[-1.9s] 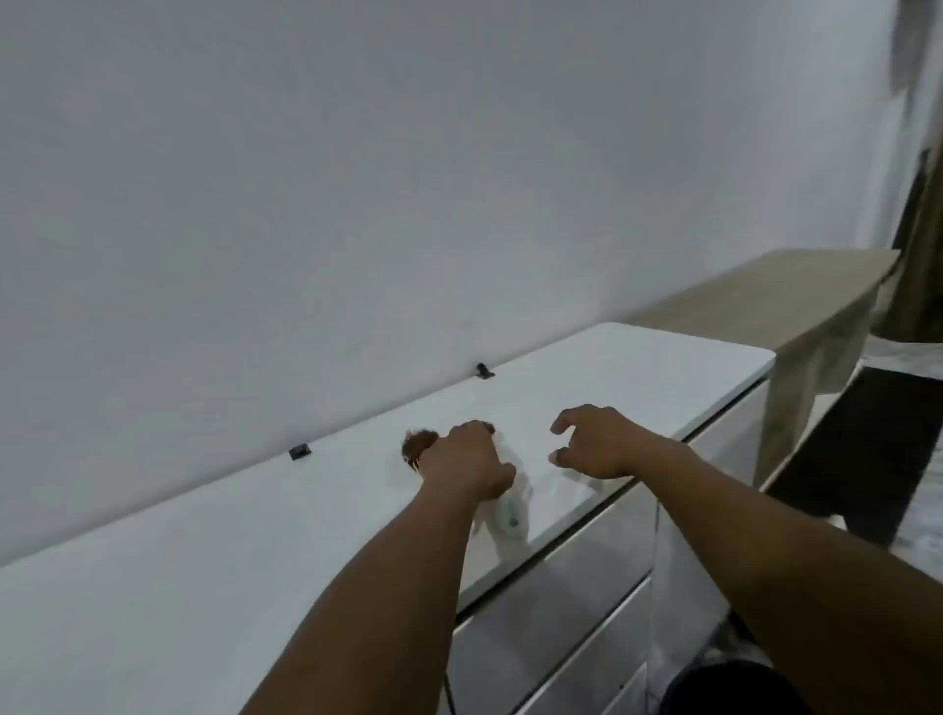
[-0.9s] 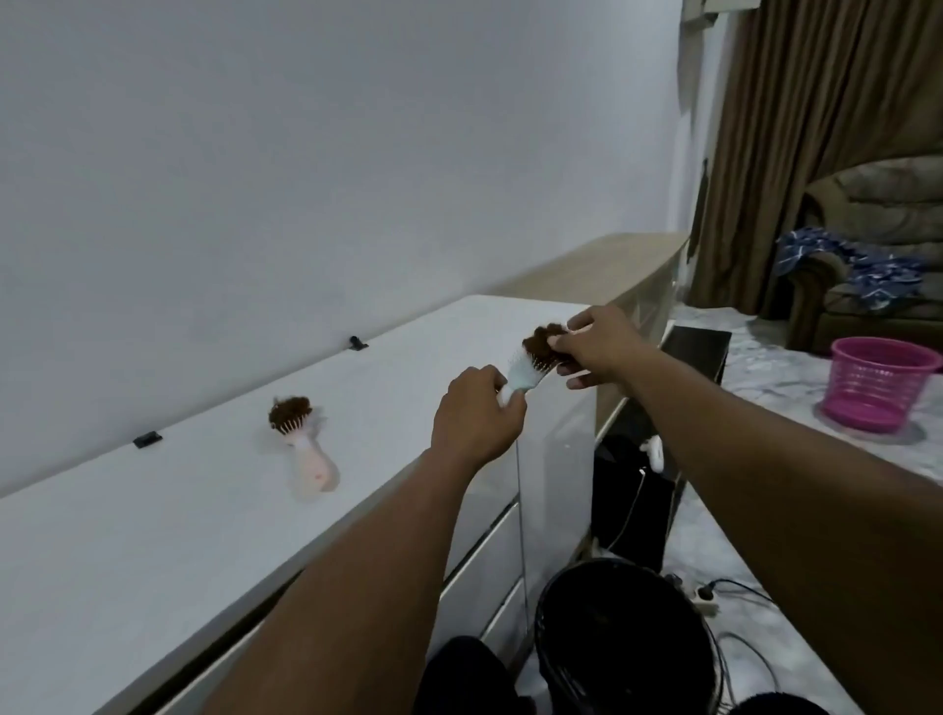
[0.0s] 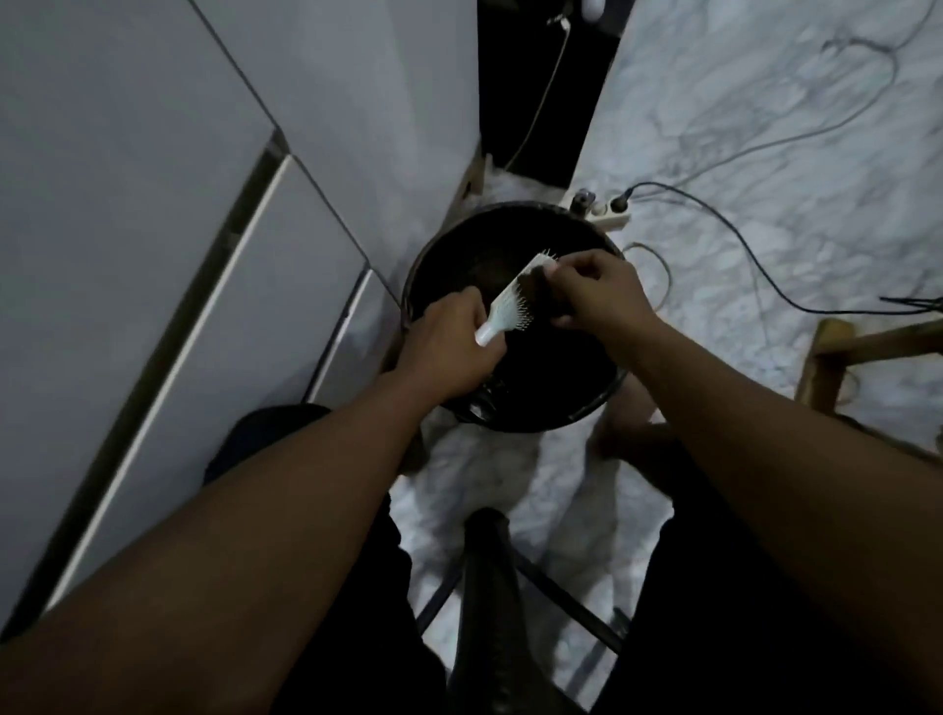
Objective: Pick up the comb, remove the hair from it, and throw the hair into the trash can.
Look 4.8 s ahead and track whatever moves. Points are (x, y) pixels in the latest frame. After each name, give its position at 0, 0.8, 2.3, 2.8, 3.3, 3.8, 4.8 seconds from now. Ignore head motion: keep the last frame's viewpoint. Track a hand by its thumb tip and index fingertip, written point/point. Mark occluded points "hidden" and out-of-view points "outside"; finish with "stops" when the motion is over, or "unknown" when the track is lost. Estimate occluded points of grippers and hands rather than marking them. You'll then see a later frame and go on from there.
light blue hairbrush: (494, 324) (498, 294) (504, 289) stops
clump of brown hair: (538, 289) (532, 252) (551, 255) (547, 242) (550, 244) (557, 246) (559, 247)
left hand: (501, 336)/(480, 330) (511, 295)/(505, 307) (519, 290)/(511, 311) (515, 290)/(505, 304) (517, 291)/(506, 306) (521, 291)/(510, 304) (521, 293)/(517, 306)
right hand: (545, 265)/(553, 272) (542, 243)/(542, 247) (548, 246)/(544, 243) (536, 245)/(538, 233) (528, 253)/(535, 239) stops

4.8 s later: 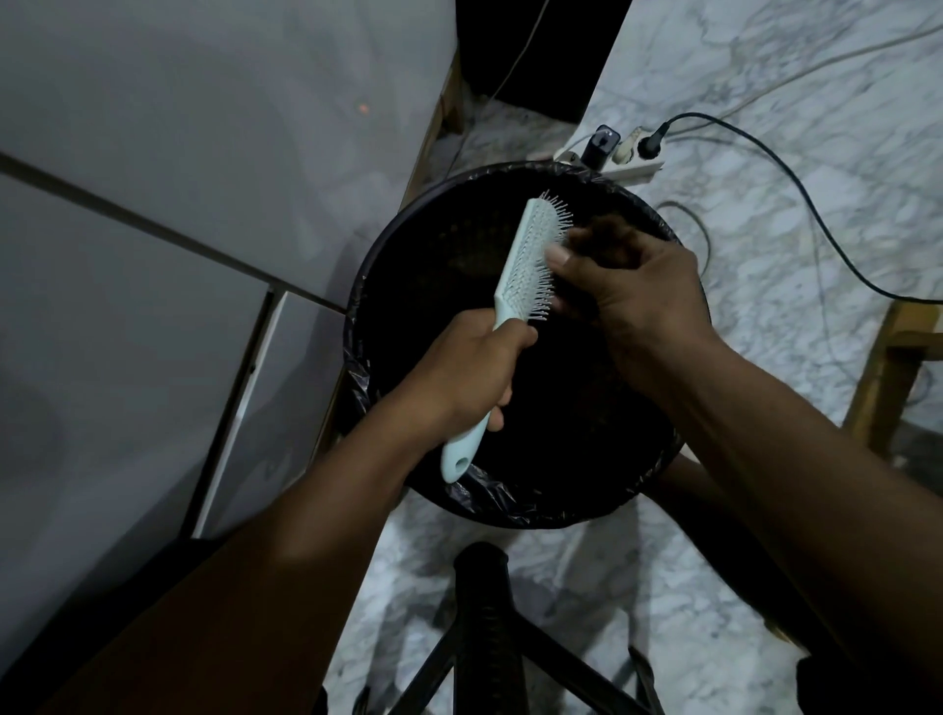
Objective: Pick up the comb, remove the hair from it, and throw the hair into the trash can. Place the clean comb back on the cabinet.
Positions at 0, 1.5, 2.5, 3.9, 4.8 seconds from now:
light blue hairbrush: (505, 324) (498, 335) (461, 363) hidden hidden
left hand: (531, 326)/(526, 353) (522, 336)/(523, 349) (486, 350)/(474, 361) unknown
right hand: (549, 252)/(562, 244) (633, 234)/(613, 267) (559, 308)/(557, 318) unknown

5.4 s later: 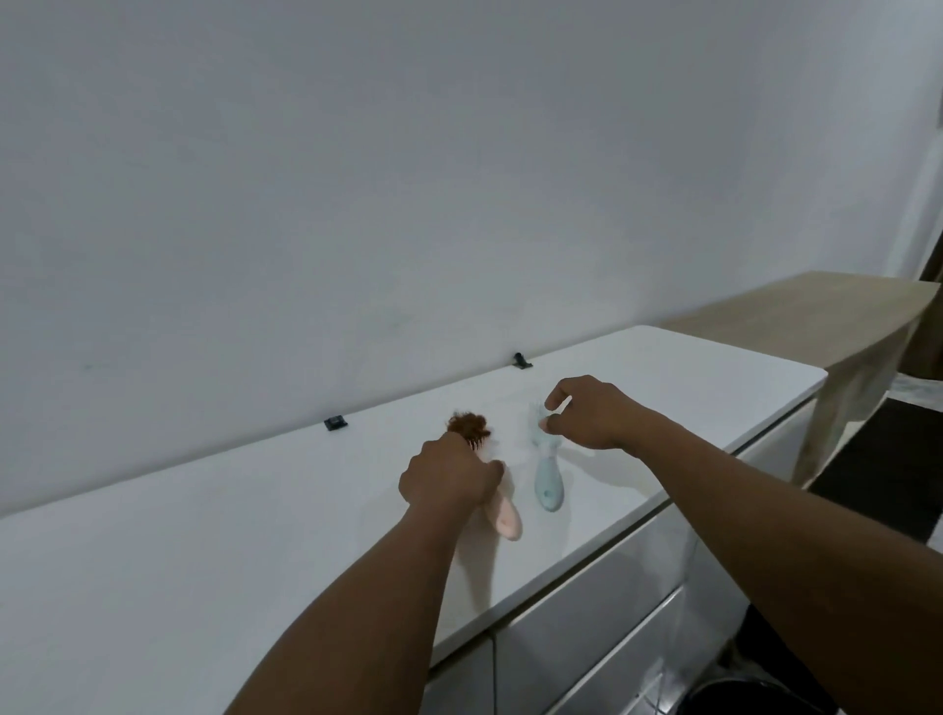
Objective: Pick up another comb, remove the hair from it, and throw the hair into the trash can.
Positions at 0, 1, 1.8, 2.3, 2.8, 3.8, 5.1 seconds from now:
pink hairbrush: (488, 481) (787, 434) outside outside outside outside outside
clump of brown hair: (469, 427) (821, 335) (853, 688) outside outside outside hidden
left hand: (496, 464)/(459, 456) (828, 403)/(783, 424) outside outside outside outside outside
right hand: (540, 421)/(549, 407) (862, 293)/(835, 335) (866, 678)/(878, 699) outside (832, 708)/outside (823, 713)/(822, 712) outside

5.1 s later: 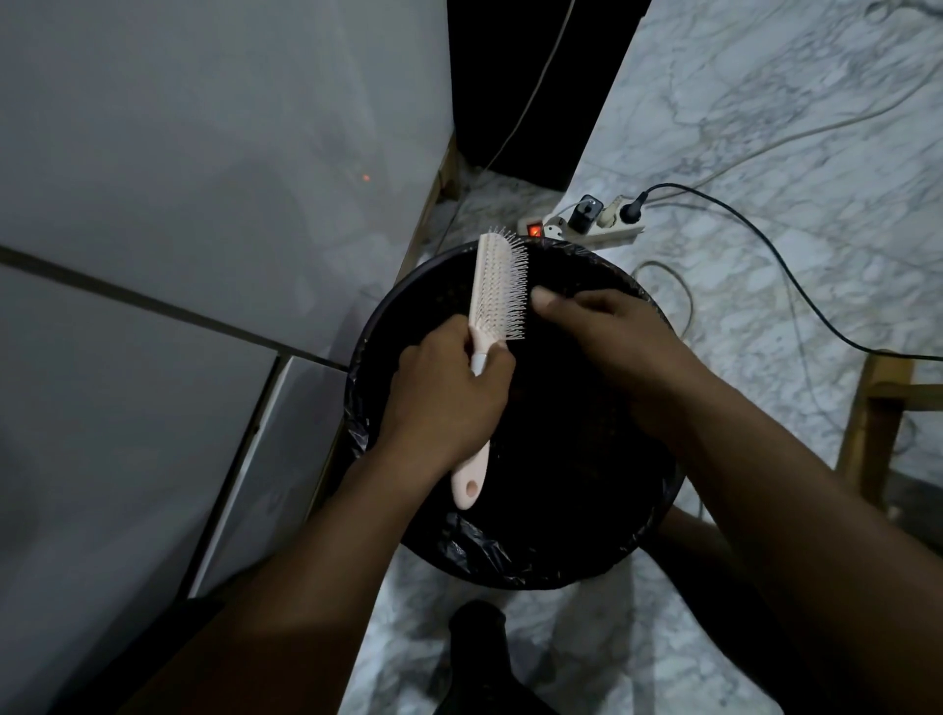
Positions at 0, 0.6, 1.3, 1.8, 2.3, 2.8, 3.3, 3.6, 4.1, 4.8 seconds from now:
pink hairbrush: (486, 363) (515, 363) (518, 389) (489, 368) (500, 369) (520, 372) (513, 380) (513, 387) (493, 394) (510, 393)
left hand: (499, 338)/(482, 369) (534, 340)/(515, 376) (543, 367)/(514, 391) (514, 348)/(473, 371) (527, 350)/(484, 373) (552, 358)/(529, 370) (544, 370)/(516, 384) (538, 380)/(506, 397) (515, 382)/(481, 398) (540, 386)/(514, 398)
right hand: (528, 295)/(551, 307) (563, 248)/(564, 299) (540, 278)/(555, 274) (569, 231)/(572, 326) (556, 265)/(567, 319) (551, 269)/(566, 270) (627, 248)/(603, 288) (647, 270)/(616, 287) (632, 258)/(626, 278) (537, 296)/(556, 284)

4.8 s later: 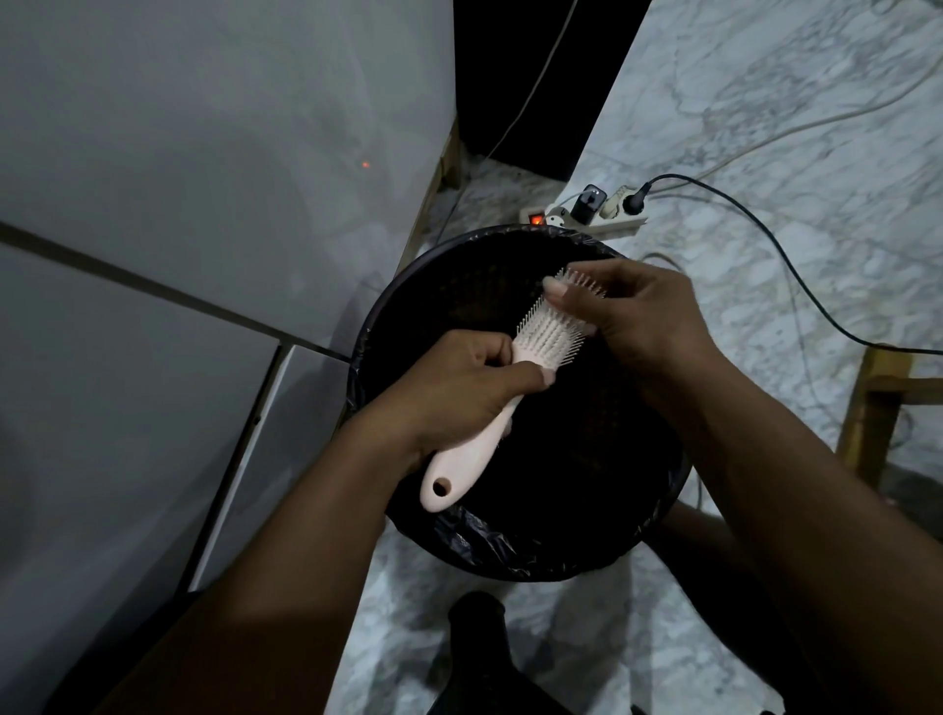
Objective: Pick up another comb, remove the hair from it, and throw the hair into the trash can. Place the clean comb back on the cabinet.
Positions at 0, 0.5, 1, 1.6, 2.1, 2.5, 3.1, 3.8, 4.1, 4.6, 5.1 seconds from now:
pink hairbrush: (517, 383) (521, 382) (494, 370) (525, 373) (504, 370) (506, 353) (485, 367) (426, 427) hidden hidden hidden
left hand: (547, 376)/(521, 388) (551, 380)/(524, 390) (519, 353)/(492, 376) (554, 371)/(534, 377) (534, 365)/(513, 368) (527, 350)/(525, 349) (512, 353)/(479, 380) (542, 342)/(405, 470) unknown
right hand: (545, 285)/(563, 273) (605, 254)/(596, 265) (574, 248)/(572, 293) (617, 246)/(607, 280) (518, 277)/(548, 352) (544, 274)/(558, 325) (550, 303)/(552, 325) (599, 290)/(616, 274) unknown

